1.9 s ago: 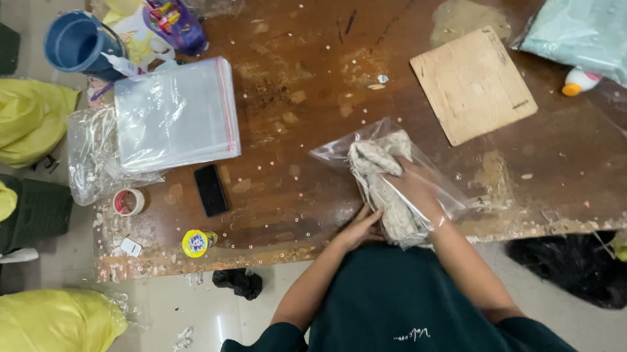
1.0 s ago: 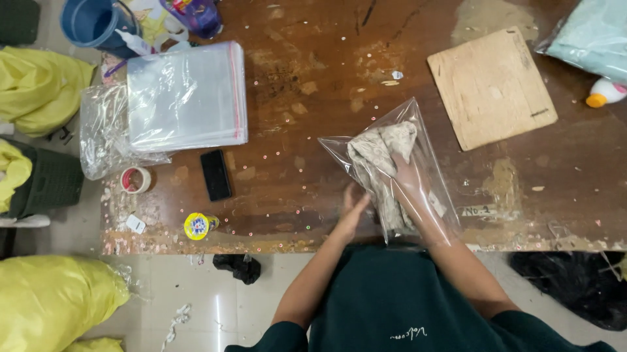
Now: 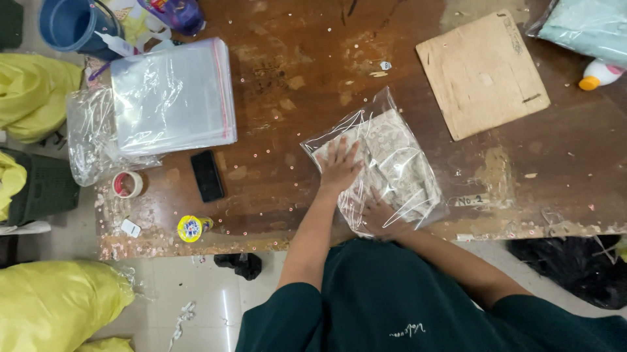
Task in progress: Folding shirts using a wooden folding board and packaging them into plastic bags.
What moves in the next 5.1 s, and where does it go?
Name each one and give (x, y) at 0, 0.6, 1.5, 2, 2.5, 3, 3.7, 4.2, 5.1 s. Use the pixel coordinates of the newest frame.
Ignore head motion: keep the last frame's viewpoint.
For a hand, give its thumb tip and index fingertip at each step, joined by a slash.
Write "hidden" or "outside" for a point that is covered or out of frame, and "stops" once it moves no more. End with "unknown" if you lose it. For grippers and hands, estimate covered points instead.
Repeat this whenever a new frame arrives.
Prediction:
folded beige shirt in clear plastic bag: (379, 170) (383, 174) (385, 141) (368, 100) (366, 123) (368, 131) (368, 133) stops
left hand: (362, 161)/(357, 143) (360, 193)/(327, 176) (385, 204)/(366, 171) (331, 172)/(329, 142) (356, 196)/(364, 170) (336, 200)/(324, 184) (331, 193)/(336, 195) (314, 186)/(315, 180) (324, 181)/(322, 183)
right hand: (354, 222)/(346, 207) (405, 192)/(425, 171) (400, 201)/(395, 205) (433, 144)/(434, 141) (409, 180)/(416, 151) (372, 193)/(376, 178) (346, 214)/(345, 211) (596, 193)/(593, 188) (422, 167)/(421, 170)

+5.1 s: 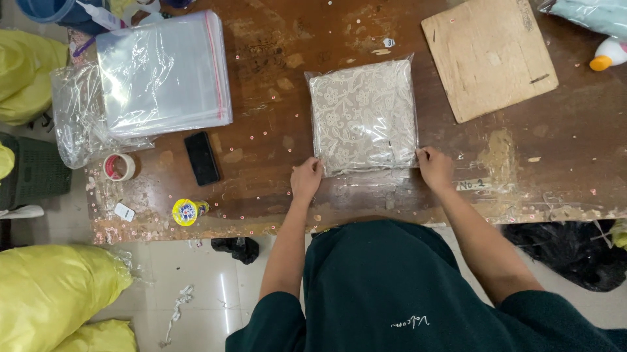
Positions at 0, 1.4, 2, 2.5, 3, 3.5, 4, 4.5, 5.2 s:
left hand: (321, 164)/(318, 166) (359, 151)/(359, 147) (340, 124)/(339, 120) (363, 169)/(359, 153) (380, 214)/(381, 186) (276, 241)/(292, 235) (163, 252)/(179, 255) outside outside
right hand: (421, 150)/(420, 154) (370, 184)/(365, 180) (307, 27)/(305, 16) (365, 186)/(363, 169) (382, 206)/(381, 189) (295, 238)/(305, 227) (177, 278)/(191, 278) outside outside

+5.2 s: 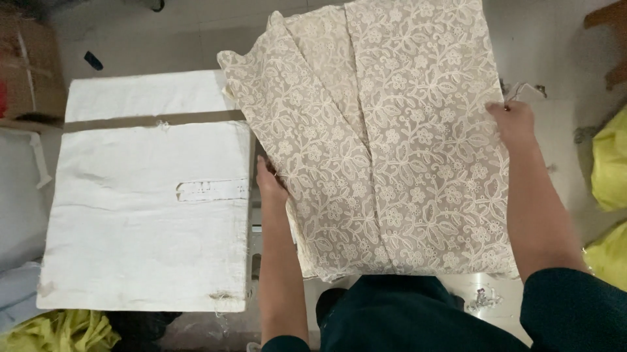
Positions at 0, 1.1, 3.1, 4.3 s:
beige floral long-sleeved shirt: (384, 145) (271, 228) (16, 309) (126, 248)
left hand: (268, 154)/(277, 155) outside outside (226, 249)/(231, 247)
right hand: (488, 106)/(501, 118) (243, 106)/(258, 109) outside (73, 149)/(79, 148)

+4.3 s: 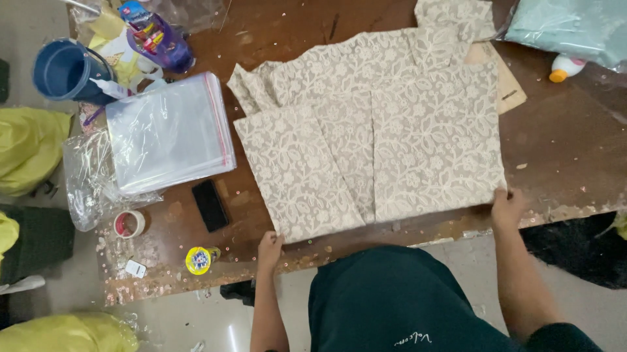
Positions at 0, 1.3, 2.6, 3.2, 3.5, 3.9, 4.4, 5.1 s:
wooden folding board: (495, 78) (489, 56) (406, 138) (359, 73) (345, 85) (350, 81) (355, 71) (355, 71)
left hand: (281, 235)/(282, 237) (377, 182)/(378, 158) (343, 167)/(343, 167) (332, 93)/(318, 88) (319, 113)/(306, 103) (317, 144)/(306, 132) (282, 242)/(273, 234) (328, 220)/(339, 198)
right hand: (502, 189)/(501, 189) (496, 69)/(503, 77) (451, 154)/(450, 158) (396, 84)/(403, 82) (382, 93)/(393, 84) (344, 146)/(345, 125) (341, 151)/(340, 130) (328, 161)/(334, 147)

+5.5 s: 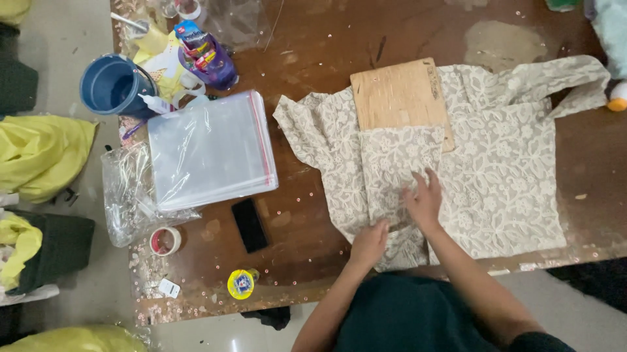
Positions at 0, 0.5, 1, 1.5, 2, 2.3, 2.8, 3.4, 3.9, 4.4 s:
beige floral long-sleeved shirt: (436, 164) (431, 164) (458, 167) (457, 168) (459, 161) (457, 160) (458, 161) (458, 159) (462, 170) (465, 173)
left hand: (389, 230)/(390, 223) (337, 239)/(325, 227) (419, 240)/(413, 219) (420, 278)/(417, 250) (400, 267)/(411, 258) (415, 274)/(417, 260) (437, 260)/(433, 239) (434, 255)/(434, 233) (444, 265)/(440, 239) (424, 243)/(422, 231)
right hand: (409, 189)/(413, 171) (298, 171)/(302, 151) (428, 181)/(443, 156) (409, 264)/(409, 255) (436, 264)/(454, 270) (444, 247)/(437, 240) (394, 122)/(389, 115) (425, 78)/(414, 90) (593, 169)/(589, 146) (507, 215)/(496, 201)

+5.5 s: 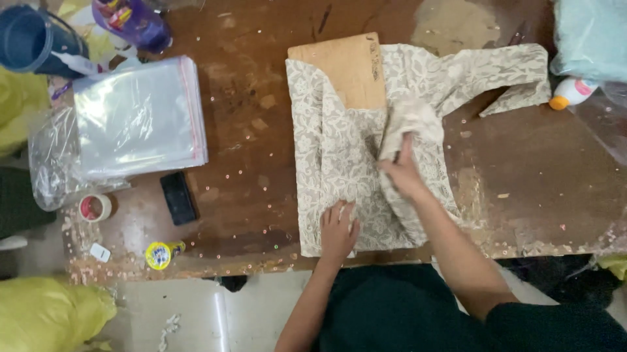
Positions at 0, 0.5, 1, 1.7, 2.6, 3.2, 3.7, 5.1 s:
beige floral long-sleeved shirt: (372, 156) (361, 146) (359, 145) (334, 156) (337, 153) (337, 153) (337, 144) (344, 147)
left hand: (355, 220)/(353, 203) (356, 202)/(352, 189) (410, 211)/(392, 221) (338, 252)/(338, 251) (331, 258)/(335, 248) (337, 257)/(337, 251) (387, 134)/(393, 109) (411, 138)/(422, 122)
right hand: (373, 161)/(407, 132) (369, 152)/(369, 133) (430, 83)/(446, 65) (355, 223)/(355, 200) (348, 261)/(339, 252) (352, 210)/(351, 194) (337, 214)/(336, 198) (337, 217)/(342, 202)

